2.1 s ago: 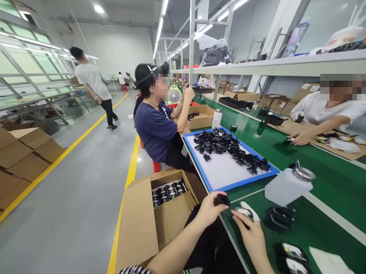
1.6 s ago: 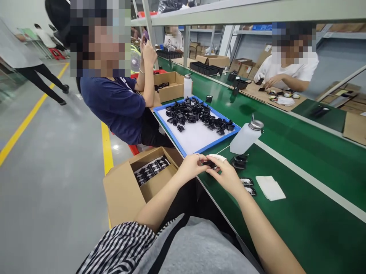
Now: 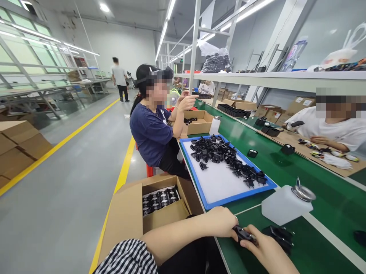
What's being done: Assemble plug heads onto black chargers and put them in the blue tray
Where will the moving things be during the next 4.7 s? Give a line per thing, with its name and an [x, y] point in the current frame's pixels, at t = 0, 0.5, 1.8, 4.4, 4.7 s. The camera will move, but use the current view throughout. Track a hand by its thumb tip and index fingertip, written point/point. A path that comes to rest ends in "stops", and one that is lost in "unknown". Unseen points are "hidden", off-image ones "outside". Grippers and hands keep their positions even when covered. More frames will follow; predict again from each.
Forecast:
black charger body: [245, 236] [244, 235] [235, 231] [251, 217] [254, 219]
black plug head: [242, 232] [242, 232] [238, 228] [251, 212] [258, 215]
black charger body: [252, 153] [252, 153] [252, 153] outside outside
left hand: [238, 240]/[232, 230] [238, 243]/[231, 230] [234, 235]/[230, 227] [261, 222]/[259, 218] [259, 227]/[253, 198]
right hand: [243, 235]/[245, 237] [243, 237]/[242, 235] [239, 239]/[242, 230] outside outside

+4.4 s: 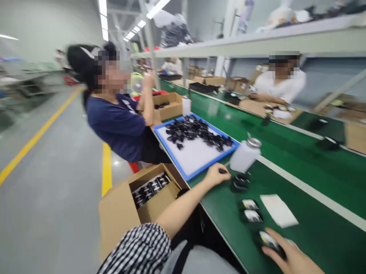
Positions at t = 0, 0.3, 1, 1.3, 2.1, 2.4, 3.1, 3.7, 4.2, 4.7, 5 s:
black charger body: [270, 244] [264, 239] [260, 241] [255, 238] [256, 239] [260, 242] [273, 249] outside [274, 248] [275, 251] [275, 251]
black plug head: hidden [329, 242] [293, 240] [295, 245] [300, 261] [307, 263] [328, 271] outside [285, 252] [280, 250] [279, 250]
white wiping cloth: [278, 210] [278, 210] [272, 230] [266, 235] [278, 245] [261, 238] [295, 227] stops
left hand: [230, 175]/[228, 173] [227, 178]/[221, 159] [269, 250]/[262, 237] [269, 250]/[259, 235] [271, 255]/[262, 233] [267, 251]/[258, 238] [292, 263]/[286, 243] [318, 267]/[323, 271] [272, 256]/[273, 237] [269, 252]/[264, 242] [268, 250]/[263, 246]
right hand: [266, 239]/[261, 225] [306, 225]/[308, 221] [278, 235]/[277, 226] [275, 237]/[273, 235] [287, 253]/[289, 256] [274, 249]/[274, 249] outside/[348, 252] outside/[309, 256] [281, 253]/[273, 239] [277, 256]/[271, 243] [279, 255]/[270, 243]

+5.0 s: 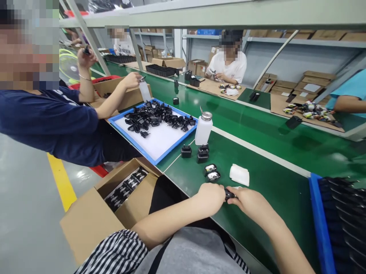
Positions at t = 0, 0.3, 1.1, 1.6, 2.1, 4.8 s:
black charger body: [229, 196] [228, 193] [233, 192] [210, 198] [185, 158] hidden
black plug head: [230, 193] [229, 190] [234, 191] [211, 195] [185, 155] hidden
right hand: [230, 197]/[225, 192] [229, 195]/[223, 186] [228, 197]/[226, 193] [236, 177]/[232, 165] [202, 163]/[201, 145] unknown

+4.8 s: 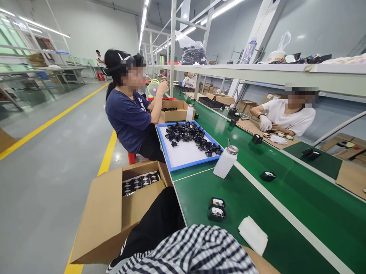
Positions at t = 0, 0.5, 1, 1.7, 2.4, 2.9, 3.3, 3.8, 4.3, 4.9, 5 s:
white wiping cloth: [253, 234] [253, 234] [253, 234] [253, 234] [250, 219] [234, 199] [219, 185] [253, 212] [245, 199] stops
black charger body: [217, 203] [217, 203] [217, 203] [219, 194] stops
black charger body: [217, 214] [217, 214] [217, 214] [216, 201] stops
black charger body: [268, 176] [268, 176] [268, 176] [238, 178] [222, 183] [220, 185] [219, 186] stops
black plug head: hidden hidden hidden hidden hidden hidden hidden hidden [178, 142] [233, 185] [230, 186]

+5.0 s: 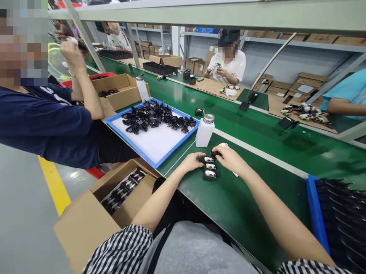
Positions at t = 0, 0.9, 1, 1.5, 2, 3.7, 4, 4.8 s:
black charger body: [198, 112] [198, 112] [198, 112] [198, 112] [198, 112] [253, 135] [229, 147] [226, 166]
black plug head: hidden hidden hidden hidden hidden hidden [174, 129] [219, 153]
left hand: [202, 164]/[206, 155] [208, 161]/[209, 154] [208, 161]/[208, 158] [207, 163]/[207, 159] [211, 160]/[208, 158] [172, 129]/[171, 126] [174, 129]/[174, 128] [216, 151]/[219, 152]
right hand: [217, 155]/[211, 152] [212, 160]/[208, 155] [212, 160]/[209, 157] [212, 161]/[211, 158] [212, 158]/[211, 155] [248, 137]/[251, 131] [225, 154]/[222, 142] [222, 170]/[231, 151]

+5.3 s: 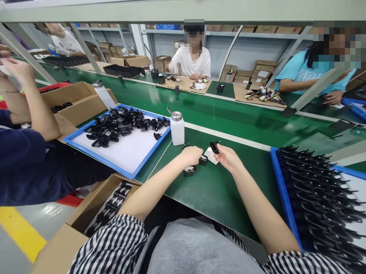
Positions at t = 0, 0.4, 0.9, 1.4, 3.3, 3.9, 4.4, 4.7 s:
black charger body: [203, 160] [210, 155] [212, 157] [211, 157] [203, 157] stops
black plug head: [214, 148] [220, 147] [224, 150] [226, 150] [204, 153] stops
black plug head: hidden hidden hidden hidden hidden [183, 149] [186, 171] [189, 172]
left hand: [196, 159]/[200, 155] [206, 155]/[206, 154] [205, 158]/[205, 153] [198, 152]/[201, 149] unknown
right hand: [215, 143]/[216, 149] [222, 144]/[221, 148] [226, 147]/[226, 141] [222, 151]/[223, 148] [205, 158]/[202, 154] [191, 159]/[185, 149] [195, 170]/[193, 167] [193, 174]/[189, 169]

